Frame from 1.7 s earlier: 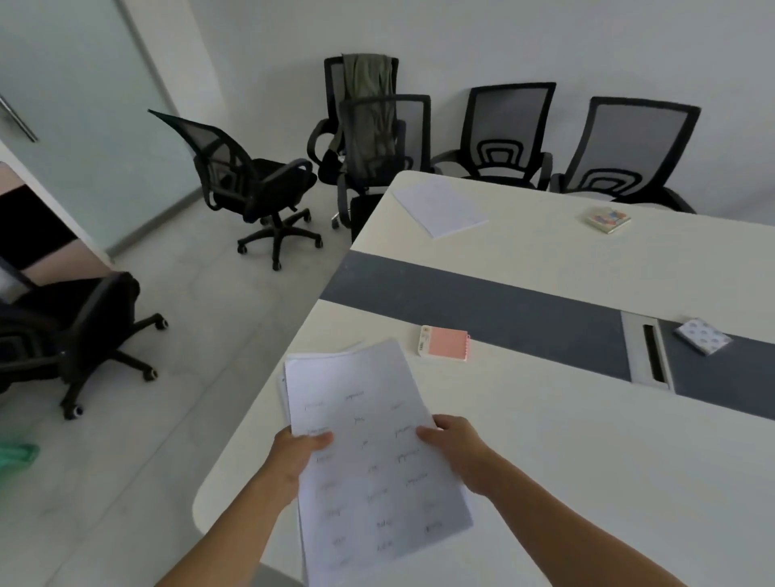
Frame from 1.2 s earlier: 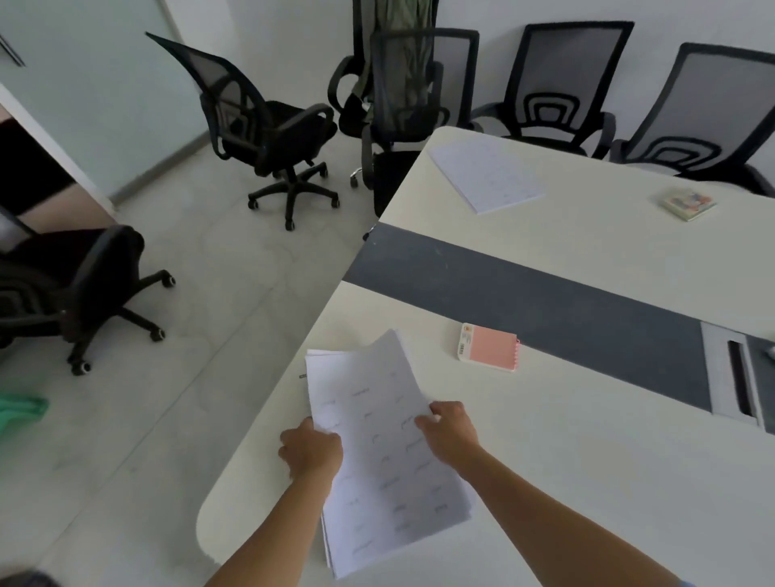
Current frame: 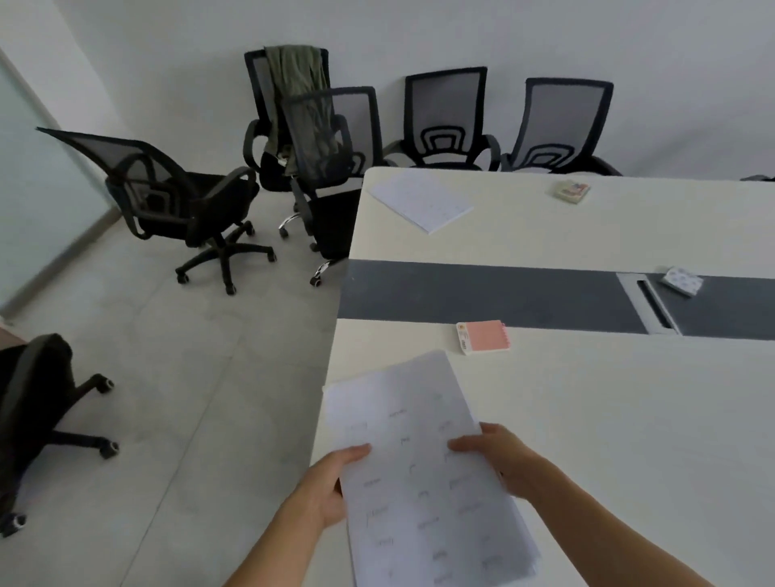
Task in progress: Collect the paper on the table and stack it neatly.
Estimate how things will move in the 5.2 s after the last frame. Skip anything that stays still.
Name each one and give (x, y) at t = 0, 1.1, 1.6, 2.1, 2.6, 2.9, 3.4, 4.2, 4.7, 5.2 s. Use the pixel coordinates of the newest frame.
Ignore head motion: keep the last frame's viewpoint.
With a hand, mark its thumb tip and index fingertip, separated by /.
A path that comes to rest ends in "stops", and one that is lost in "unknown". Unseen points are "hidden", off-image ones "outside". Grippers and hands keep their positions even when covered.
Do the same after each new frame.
thick stack of handwritten paper: (424, 478) (391, 389) (178, 376) (212, 283) (302, 205) (339, 186) (367, 185) (373, 193) stops
thin stack of handwritten paper: (420, 201) (420, 201) (420, 201) (420, 201) (420, 201) (420, 201) (420, 201) (417, 211) (407, 202) (435, 155)
left hand: (379, 457)/(382, 454) (355, 383)/(357, 368) (141, 346)/(164, 352) (183, 260)/(191, 252) (287, 185)/(294, 183) (328, 170)/(335, 171) (361, 173)/(365, 175) (361, 185)/(363, 185) (362, 183)/(364, 182) (377, 175)/(376, 184)
right hand: (449, 453)/(448, 447) (426, 384)/(423, 375) (219, 345)/(221, 343) (248, 261)/(256, 265) (327, 192)/(332, 204) (383, 182)/(379, 195) (426, 188)/(447, 186) (420, 198)/(443, 204) (417, 190)/(425, 199) (446, 155)/(447, 170)

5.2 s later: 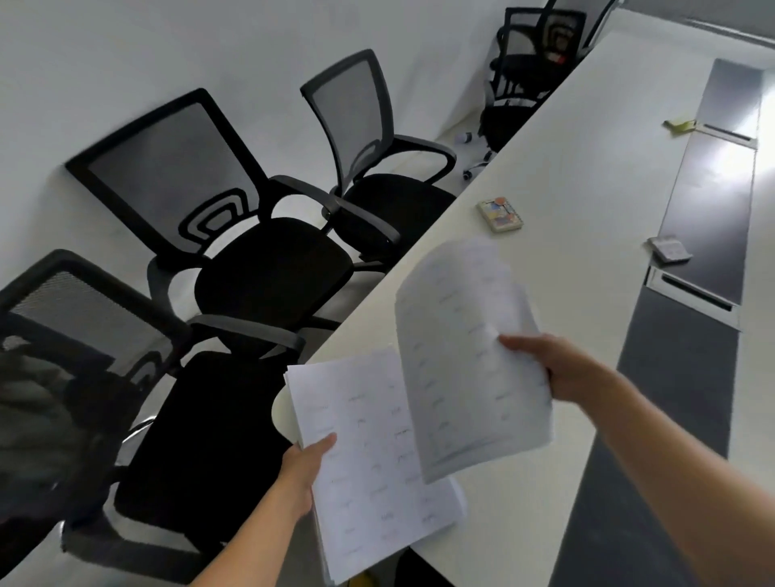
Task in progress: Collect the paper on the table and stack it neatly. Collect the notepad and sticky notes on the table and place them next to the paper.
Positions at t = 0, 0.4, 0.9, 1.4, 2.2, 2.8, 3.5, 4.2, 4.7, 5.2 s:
thick stack of handwritten paper: (366, 466) (440, 483) (407, 525) hidden hidden hidden hidden hidden hidden hidden
thin stack of handwritten paper: (470, 357) (377, 445) (370, 427) (389, 383) (423, 366) (432, 373) (412, 396) (379, 392) (398, 366) (398, 366)
left hand: (339, 436)/(335, 440) (329, 415)/(342, 432) (354, 433)/(351, 427) (386, 389)/(391, 367) (384, 373)/(382, 346) (386, 380)/(390, 362) (316, 397)/(326, 386) (278, 414)/(291, 396) (371, 325)/(372, 313) (439, 276)/(429, 263)
right hand: (498, 349)/(491, 357) (427, 426)/(425, 428) (417, 413)/(430, 410) (434, 381)/(416, 391) (455, 384)/(459, 360) (461, 397)/(461, 377) (434, 399)/(432, 395) (403, 413)/(411, 411) (500, 361)/(503, 366) (515, 246)/(532, 243)

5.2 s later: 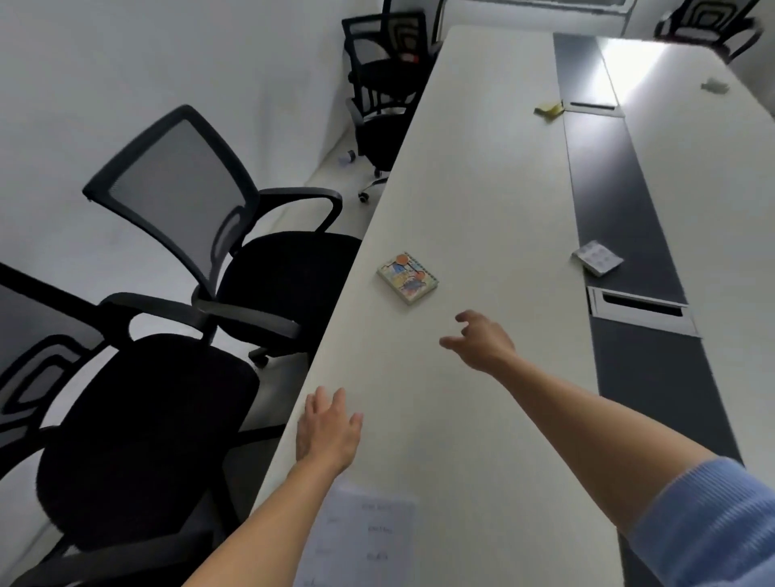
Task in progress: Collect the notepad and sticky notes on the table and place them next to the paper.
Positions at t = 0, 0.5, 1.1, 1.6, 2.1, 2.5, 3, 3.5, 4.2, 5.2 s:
cartoon-cover spiral notepad: (408, 277) (403, 272) (500, 422) outside outside outside (657, 551) (594, 491) (537, 387) (559, 417)
pink spiral notepad: outside outside outside outside outside outside outside (631, 478) (562, 363) (585, 394)
gray patterned sticky notes: (597, 258) (597, 258) (597, 258) (597, 258) (597, 258) (597, 258) (597, 258) (597, 258) (594, 256) (626, 271)
left hand: (356, 408)/(338, 386) (366, 414)/(340, 399) (359, 427)/(340, 392) outside outside outside (626, 555)/(639, 537) (601, 480)/(584, 468) (548, 385)/(527, 375) (571, 413)/(559, 397)
right hand: (438, 338)/(456, 319) (399, 291)/(426, 266) (510, 439)/(513, 437) outside outside outside (762, 514)/(755, 518) (647, 455)/(637, 441) (592, 259)/(615, 246) (645, 298)/(650, 299)

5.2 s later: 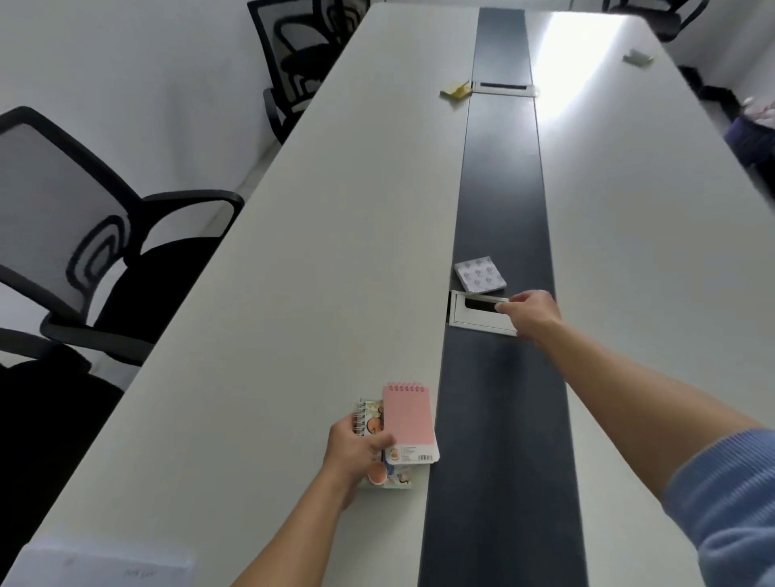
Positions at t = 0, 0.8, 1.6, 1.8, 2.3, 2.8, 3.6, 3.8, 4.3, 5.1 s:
cartoon-cover spiral notepad: (378, 450) (376, 450) outside outside hidden hidden hidden hidden outside outside
pink spiral notepad: (409, 422) (406, 418) outside outside hidden hidden hidden hidden outside outside
gray patterned sticky notes: (480, 275) (500, 343) outside outside hidden hidden hidden outside outside outside
left hand: (392, 445)/(385, 426) (391, 441)/(381, 421) outside outside unknown
right hand: (497, 304)/(507, 304) (496, 342)/(506, 338) outside unknown

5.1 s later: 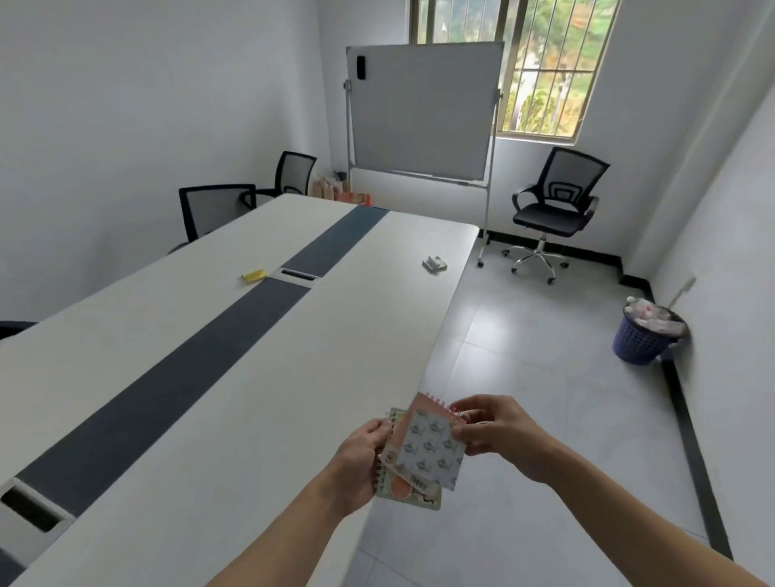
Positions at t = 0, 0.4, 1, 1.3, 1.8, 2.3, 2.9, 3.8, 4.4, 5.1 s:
cartoon-cover spiral notepad: (400, 482) (405, 355) (352, 299) (341, 287) (288, 310) (287, 324) (289, 322) (361, 265) (426, 268) (434, 273)
pink spiral notepad: (409, 424) (411, 313) (354, 262) (323, 275) (258, 300) (257, 321) (255, 316) (349, 265) (418, 266) (427, 273)
gray patterned sticky notes: (431, 448) (428, 324) (369, 261) (335, 271) (271, 304) (270, 326) (269, 321) (331, 251) hidden hidden
yellow sticky notes: (253, 276) (253, 276) (253, 276) (253, 276) (253, 276) (252, 278) (267, 291) (348, 249) (415, 255) (419, 263)
left hand: (387, 429)/(404, 438) (394, 326)/(403, 332) (334, 287)/(342, 290) (313, 264)/(331, 267) (267, 300)/(266, 308) (263, 322)/(266, 328) (264, 321)/(265, 323) (341, 249)/(344, 251) (416, 255)/(411, 261) (423, 264)/(417, 269)
right hand: (453, 434)/(450, 418) (443, 310)/(437, 305) (373, 246)/(367, 251) (336, 259)/(335, 256) (282, 274)/(285, 276) (259, 287)/(258, 273) (270, 289)/(274, 290) (352, 248)/(346, 239) (443, 252)/(443, 250) (441, 258)/(443, 261)

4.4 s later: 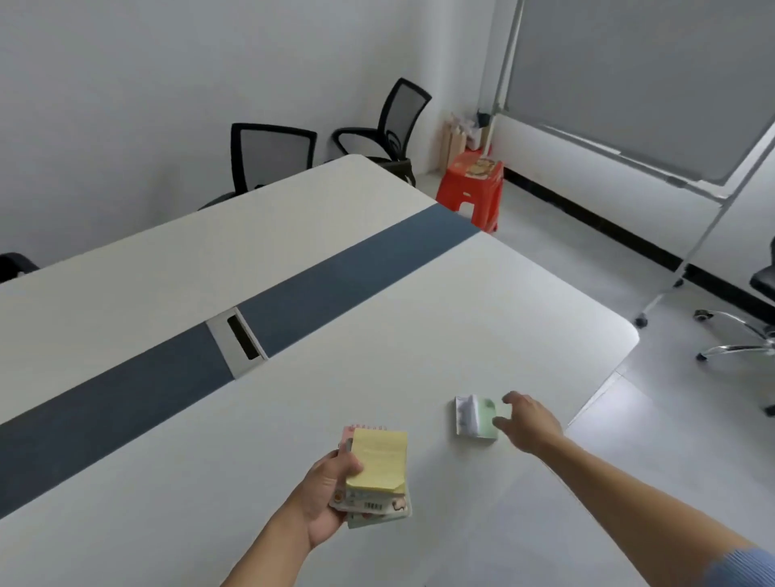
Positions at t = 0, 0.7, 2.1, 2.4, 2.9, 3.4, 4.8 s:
cartoon-cover spiral notepad: (381, 517) (401, 531) outside outside hidden hidden hidden
pink spiral notepad: (367, 500) (384, 522) outside outside hidden hidden hidden
yellow sticky notes: (378, 460) (389, 475) outside outside hidden hidden hidden
green patterned sticky notes: (476, 416) (477, 427) outside outside hidden hidden hidden
left hand: (367, 479)/(379, 453) (384, 495)/(383, 479) outside outside unknown
right hand: (494, 418)/(505, 400) (492, 417)/(496, 422) outside outside unknown

